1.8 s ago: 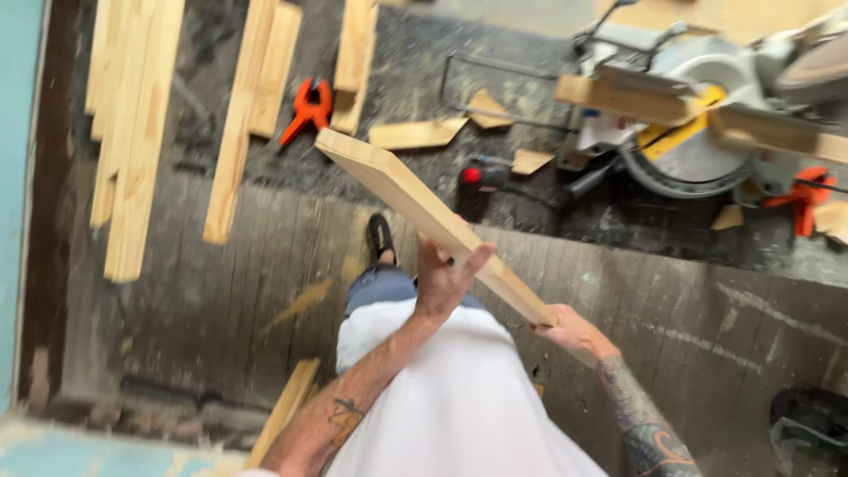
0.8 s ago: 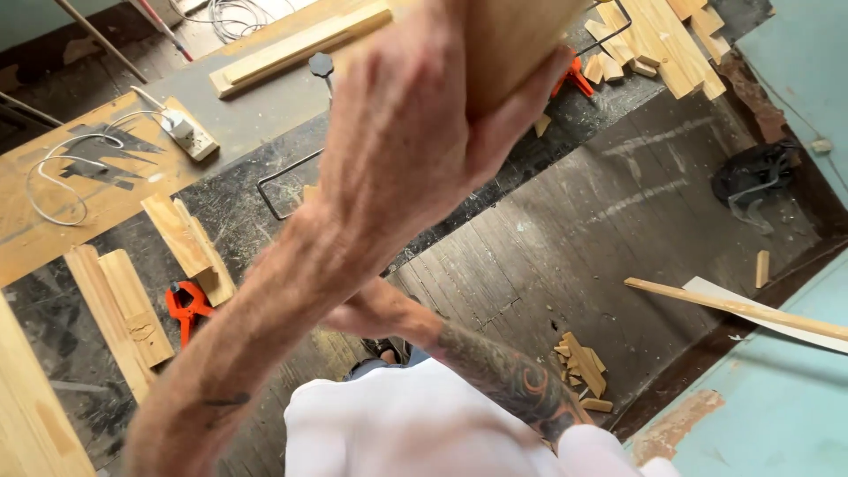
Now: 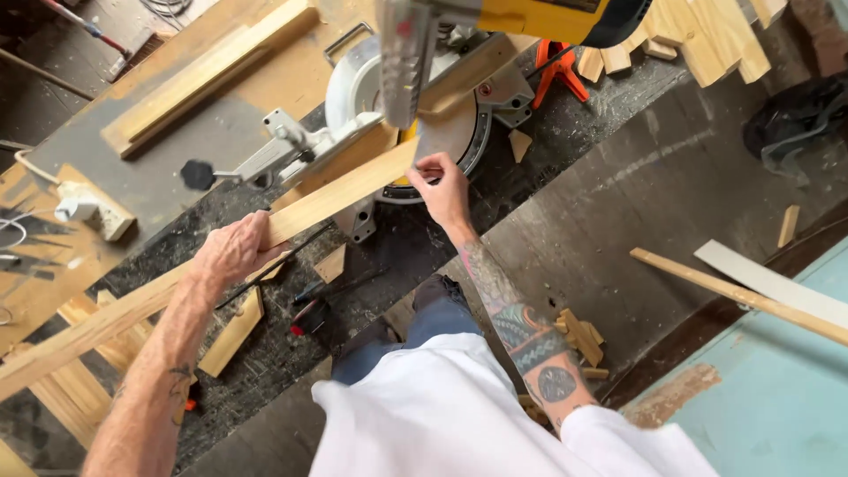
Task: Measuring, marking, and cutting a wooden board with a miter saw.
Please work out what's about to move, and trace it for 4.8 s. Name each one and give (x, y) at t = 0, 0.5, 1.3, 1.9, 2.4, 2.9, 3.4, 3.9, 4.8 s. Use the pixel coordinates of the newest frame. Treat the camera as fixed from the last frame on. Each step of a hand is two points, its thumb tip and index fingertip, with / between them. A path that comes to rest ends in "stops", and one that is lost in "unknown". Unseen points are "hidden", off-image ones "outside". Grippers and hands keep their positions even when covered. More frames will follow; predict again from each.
long pine board: (199, 272) (221, 250) (213, 253) (116, 331) (201, 259) (202, 251) (209, 247) (203, 247) (223, 262)
left hand: (280, 251)/(263, 225) (293, 226)/(271, 209) (329, 213)/(312, 186) (363, 161)/(349, 139) (348, 143)/(346, 117) (370, 161)/(344, 115) (361, 150)/(347, 112) (349, 132)/(342, 114) (356, 136)/(351, 123)
right hand: (407, 172)/(420, 164) (396, 136)/(406, 139) (397, 133)/(407, 123) (393, 132)/(398, 135) (578, 63)/(565, 56) (371, 134)/(390, 109) (372, 142)/(366, 102) (375, 146)/(361, 102) unknown

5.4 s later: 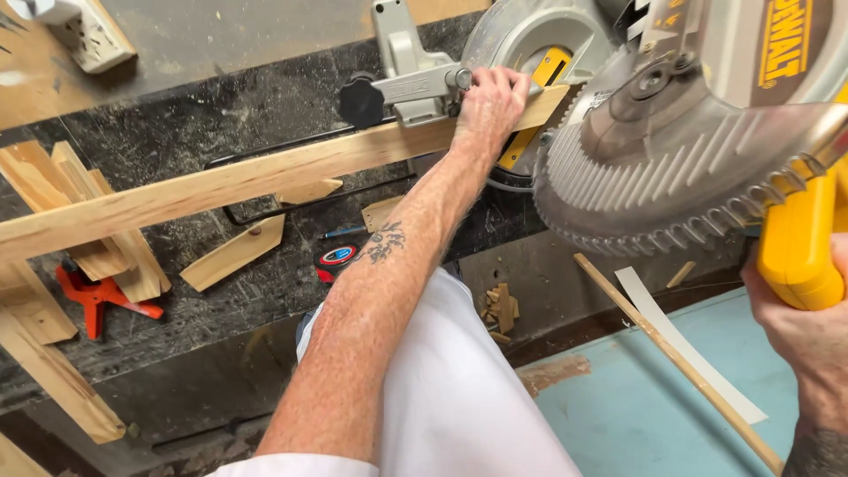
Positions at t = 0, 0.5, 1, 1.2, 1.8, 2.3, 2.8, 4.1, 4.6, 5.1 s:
long pine board: (278, 172) (285, 173) (282, 173) (280, 175) (278, 177) (277, 177) (275, 179) (272, 180) (256, 193) (297, 192)
DeWalt miter saw head: (702, 119) (711, 132) (668, 135) (653, 135) (647, 136) (644, 138) (636, 137) (677, 149) (817, 176) outside
left hand: (487, 98)/(512, 65) (495, 95)/(501, 77) (497, 102)/(503, 75) (519, 99)/(505, 75) (499, 98)/(508, 77) (500, 95)/(508, 77) (501, 94)/(508, 78) (500, 97)/(501, 82) (514, 94)/(512, 83) (486, 133)/(502, 85)
right hand: (748, 263)/(800, 265) (747, 270)/(797, 268) (700, 265)/(743, 293) (683, 265)/(727, 299) (665, 270)/(708, 300) (662, 274)/(693, 299) (647, 273)/(677, 298) (690, 285)/(719, 271) unknown

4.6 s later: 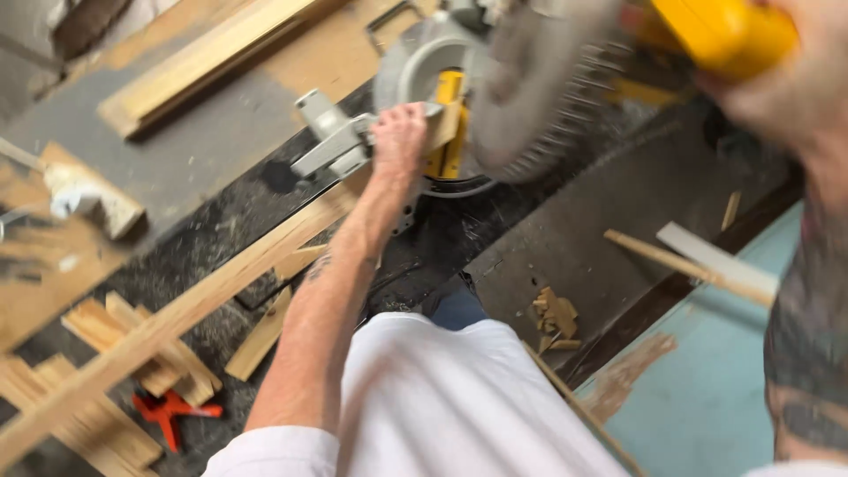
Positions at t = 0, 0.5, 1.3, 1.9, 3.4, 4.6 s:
long pine board: (232, 276) (213, 265) (198, 268) (192, 273) outside (411, 267)
DeWalt miter saw head: (567, 72) (670, 26) (489, 36) stops
small rectangular wood offcut: hidden (472, 122) (573, 124) (584, 114) stops
left hand: (408, 116)/(403, 109) (410, 156)/(402, 114) (465, 139)/(435, 89) (429, 149)/(428, 107) unknown

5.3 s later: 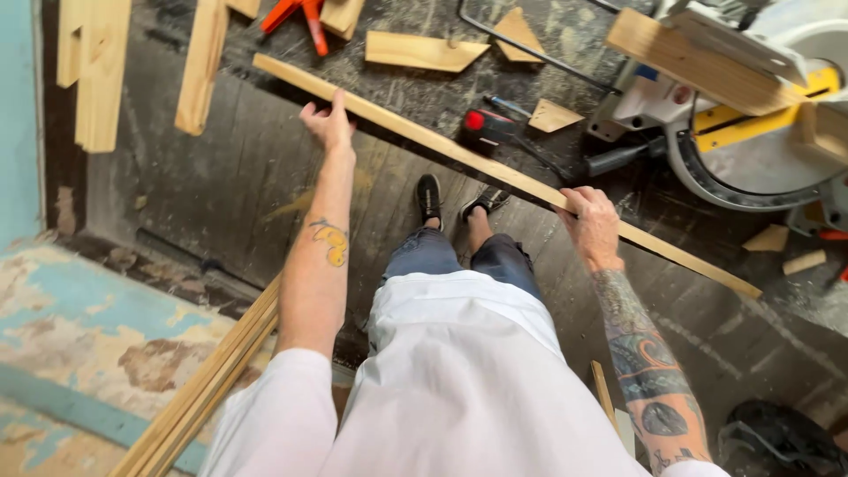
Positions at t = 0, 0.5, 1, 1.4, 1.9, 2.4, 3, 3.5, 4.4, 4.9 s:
long pine board: (497, 172) (490, 168) (482, 163) stops
red and black tape measure: (488, 127) (493, 129) (481, 208) (386, 208) (499, 174) (501, 166) (502, 163) (497, 163) (594, 210) (840, 331)
left hand: (341, 89)/(309, 103) (473, 140)/(495, 104) (470, 227)/(470, 166) (369, 177)/(371, 177) (244, 41)/(238, 39) (256, 55)/(258, 45) (270, 66)/(255, 47) (256, 67)/(227, 26) (437, 150)/(450, 137) (436, 152)/(445, 136)
right hand: (558, 209)/(563, 192) (549, 209)/(565, 187) (468, 238)/(467, 160) (378, 232)/(373, 174) (494, 189)/(489, 165) (493, 179)/(495, 157) (498, 179)/(501, 152) (492, 176)/(498, 151) (573, 224)/(570, 185) (806, 330)/(805, 300)

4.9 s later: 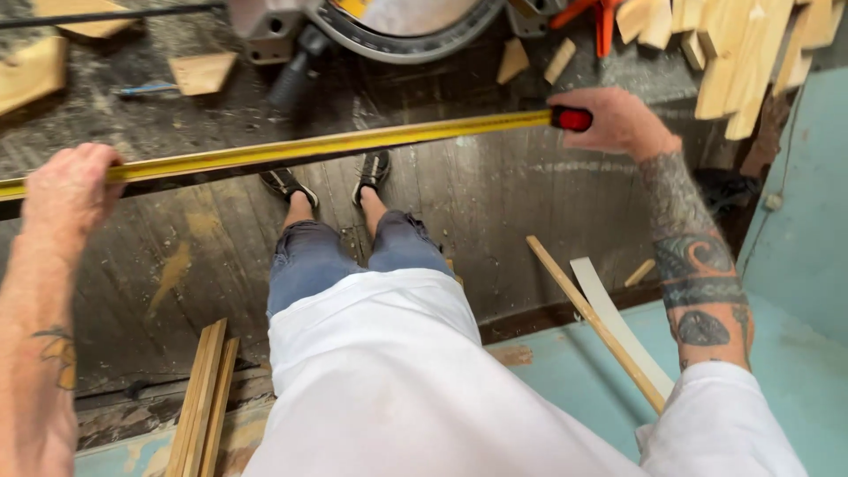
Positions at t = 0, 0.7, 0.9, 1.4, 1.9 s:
red and black tape measure: (571, 118) (575, 114) (572, 117) (564, 115) (534, 123)
right hand: (562, 131)/(546, 102) (566, 131)/(547, 100) (565, 131)/(546, 98) (552, 133)/(541, 97) (257, 103)/(257, 96)

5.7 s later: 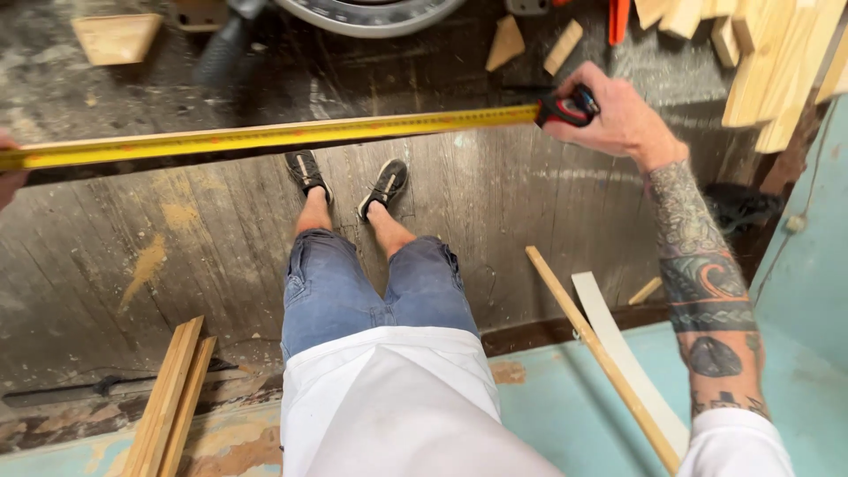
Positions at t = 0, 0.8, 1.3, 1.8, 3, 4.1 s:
red and black tape measure: (567, 109) (314, 131) outside outside (3, 89) (3, 89)
blue pen: hidden hidden hidden outside (535, 174) (507, 113)
short mitered wood piece: outside outside outside outside (432, 118) (357, 120)
left hand: (33, 158)/(29, 143) (38, 175)/outside outside outside (430, 166)/(420, 130) (280, 148)/(268, 120)
right hand: (553, 126)/(566, 96) (287, 146)/(315, 116) outside outside (530, 139)/(511, 125) (483, 89)/(464, 79)

